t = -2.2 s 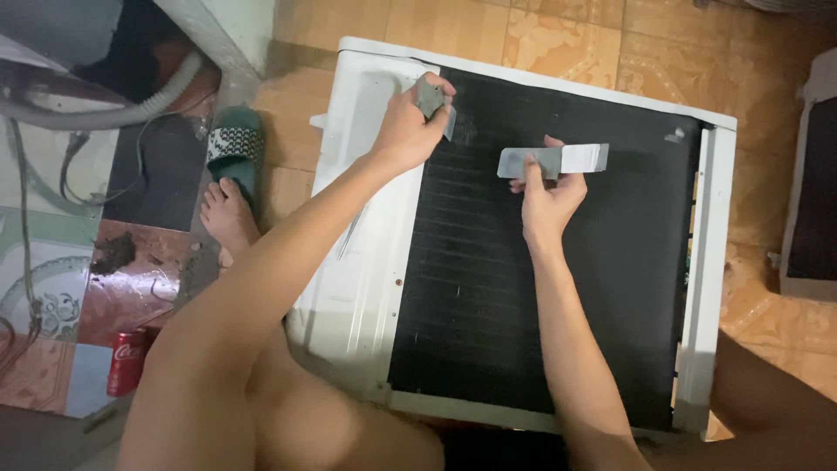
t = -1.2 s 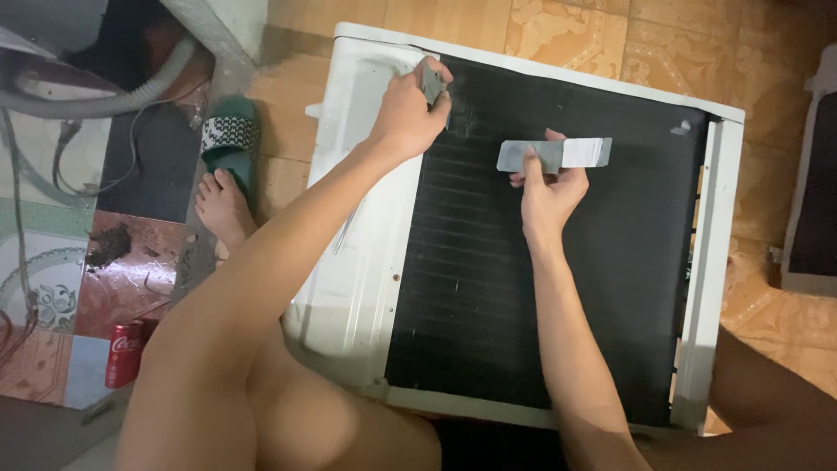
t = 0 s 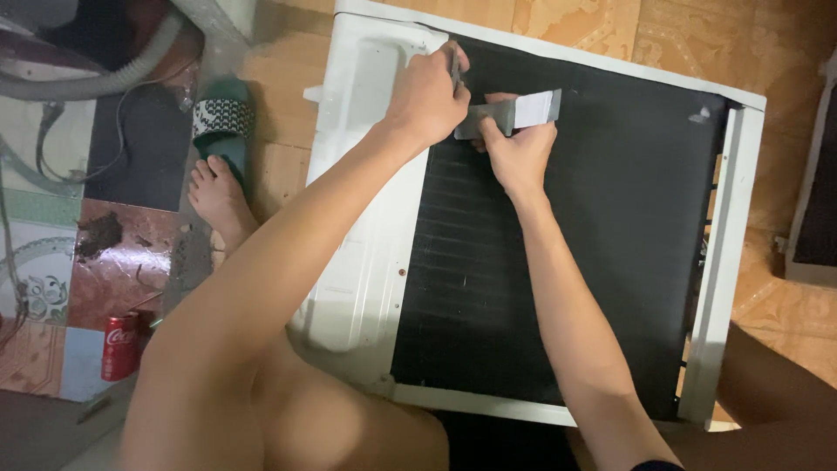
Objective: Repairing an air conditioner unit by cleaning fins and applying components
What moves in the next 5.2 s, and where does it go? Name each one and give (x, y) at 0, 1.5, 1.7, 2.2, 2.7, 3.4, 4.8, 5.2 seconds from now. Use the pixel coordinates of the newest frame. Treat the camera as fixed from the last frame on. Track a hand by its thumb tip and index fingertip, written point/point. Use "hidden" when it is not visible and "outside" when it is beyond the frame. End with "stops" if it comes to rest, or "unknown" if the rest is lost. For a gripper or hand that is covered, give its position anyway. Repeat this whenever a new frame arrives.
long bent metal bracket with white band: (509, 114) (508, 95) (504, 93) (513, 101) (520, 99) (510, 96) (546, 97) (569, 103)
right hand: (487, 121)/(490, 104) (489, 99)/(489, 89) (488, 99)/(485, 87) (493, 99)/(492, 89) (499, 98)/(499, 89) (491, 97)/(491, 90) (525, 89)/(527, 74) (549, 81)/(552, 79)

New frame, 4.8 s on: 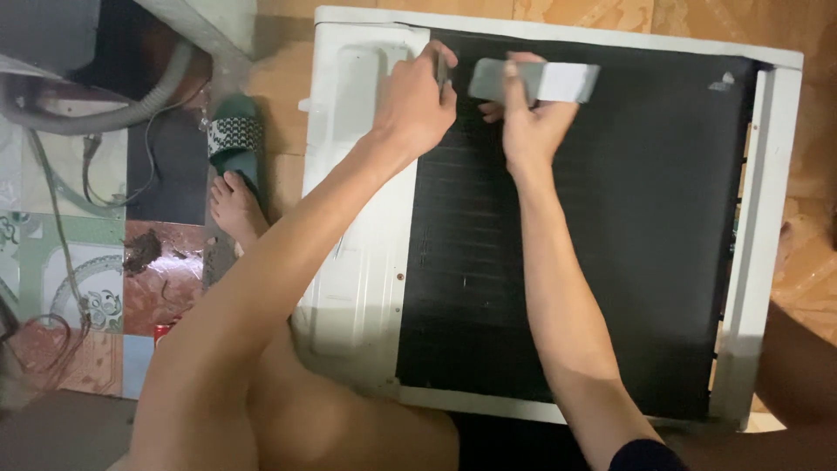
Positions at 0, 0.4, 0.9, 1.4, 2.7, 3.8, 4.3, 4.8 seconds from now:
small gray metal plate: (441, 73) (422, 63) (425, 70) (429, 72) (435, 68) (443, 64) (439, 69) (433, 70)
long bent metal bracket with white band: (534, 81) (560, 85) (556, 84) (510, 99) (467, 96) (469, 75) (524, 73) (501, 96)
left hand: (439, 90)/(448, 65) (432, 78)/(438, 57) (435, 85)/(437, 65) (438, 87)/(440, 71) (439, 86)/(441, 69) (443, 83)/(446, 81) (440, 89)/(442, 87) (437, 83)/(440, 76)
right hand: (510, 75)/(512, 59) (534, 64)/(541, 61) (520, 71)/(539, 49) (482, 111)/(484, 78) (453, 108)/(453, 96) (449, 81)/(451, 73) (493, 68)/(494, 57) (471, 100)/(471, 87)

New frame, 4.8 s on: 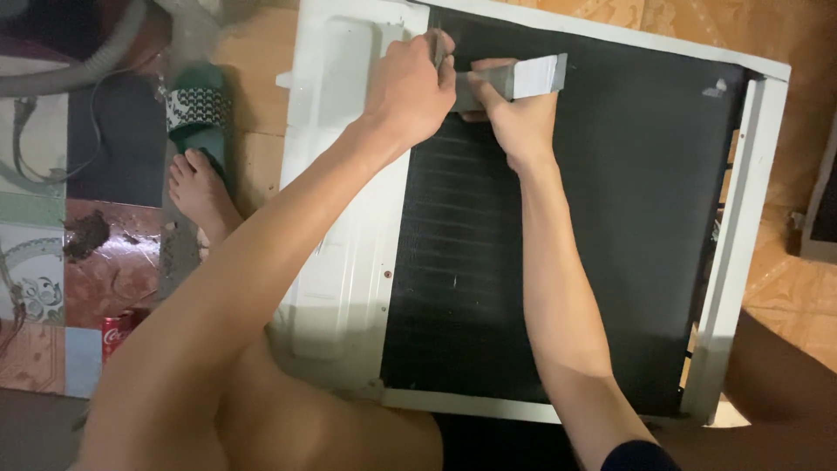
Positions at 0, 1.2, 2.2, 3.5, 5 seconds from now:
long bent metal bracket with white band: (507, 82) (498, 72) (509, 76) (544, 56) (524, 85)
right hand: (476, 85)/(477, 71) (468, 76)/(469, 69) (479, 76)/(479, 67) (515, 47)/(516, 39) (498, 90)/(494, 67)

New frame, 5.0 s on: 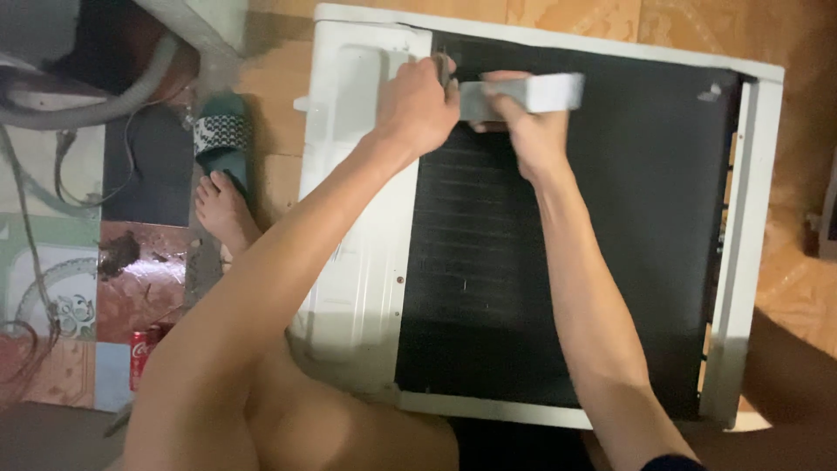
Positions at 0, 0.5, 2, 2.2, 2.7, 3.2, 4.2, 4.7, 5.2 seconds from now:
long bent metal bracket with white band: (519, 96) (543, 104) (503, 104) (501, 102) (503, 104) (508, 100) (500, 92) (477, 82) (488, 74)
left hand: (450, 90)/(449, 72) (443, 74)/(448, 68) (448, 86)/(447, 76) (449, 88)/(448, 77) (451, 88)/(450, 77) (447, 86)/(448, 75) (443, 90)/(446, 81) (444, 91)/(440, 98) (449, 96)/(439, 82)
right hand: (494, 101)/(490, 80) (525, 94)/(522, 81) (486, 105)/(480, 95) (485, 104)/(480, 94) (484, 99)/(479, 90) (489, 95)/(484, 88) (486, 92)/(478, 84) (465, 85)/(464, 82) (476, 79)/(471, 71)

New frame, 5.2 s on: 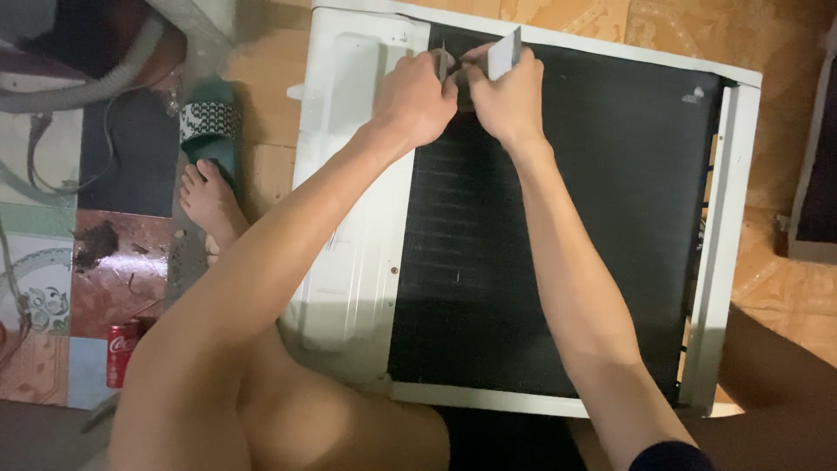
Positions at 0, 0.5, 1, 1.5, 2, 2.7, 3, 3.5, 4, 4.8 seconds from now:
small gray metal plate: (442, 63) (435, 49) (432, 50) (431, 50) (432, 53) (438, 58) stops
long bent metal bracket with white band: (487, 64) (545, 86) (547, 89) (549, 87) (547, 86) (532, 87) (508, 99) (500, 109) (500, 110) (465, 87)
left hand: (446, 86)/(436, 72) (442, 63)/(443, 59) (438, 59)/(443, 45) (439, 61)/(442, 54) (441, 65)/(442, 56) (442, 73)/(442, 63) (442, 77)/(443, 67) (448, 77)/(445, 64) (448, 79)/(449, 59) (447, 79)/(449, 67)
right hand: (474, 68)/(469, 60) (522, 73)/(528, 62) (526, 78)/(534, 71) (530, 79)/(522, 88) (527, 78)/(520, 80) (504, 83)/(518, 58) (484, 99)/(488, 88) (480, 115)/(482, 98) (478, 113)/(483, 97) (448, 101)/(456, 84)

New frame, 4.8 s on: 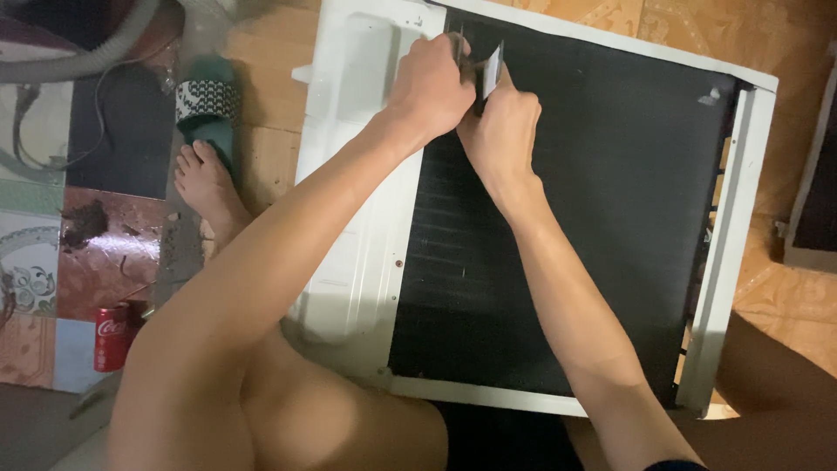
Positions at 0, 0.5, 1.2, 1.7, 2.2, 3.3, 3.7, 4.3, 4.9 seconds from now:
long bent metal bracket with white band: (484, 82) (483, 66) (565, 105) (528, 98) (518, 92) (526, 81) (520, 78) (511, 69) (517, 78)
right hand: (465, 96)/(475, 79) (471, 86)/(480, 56) (541, 91)/(548, 84) (508, 104)/(513, 77) (496, 99)/(500, 75) (506, 84)/(505, 65) (501, 83)/(499, 66) stops

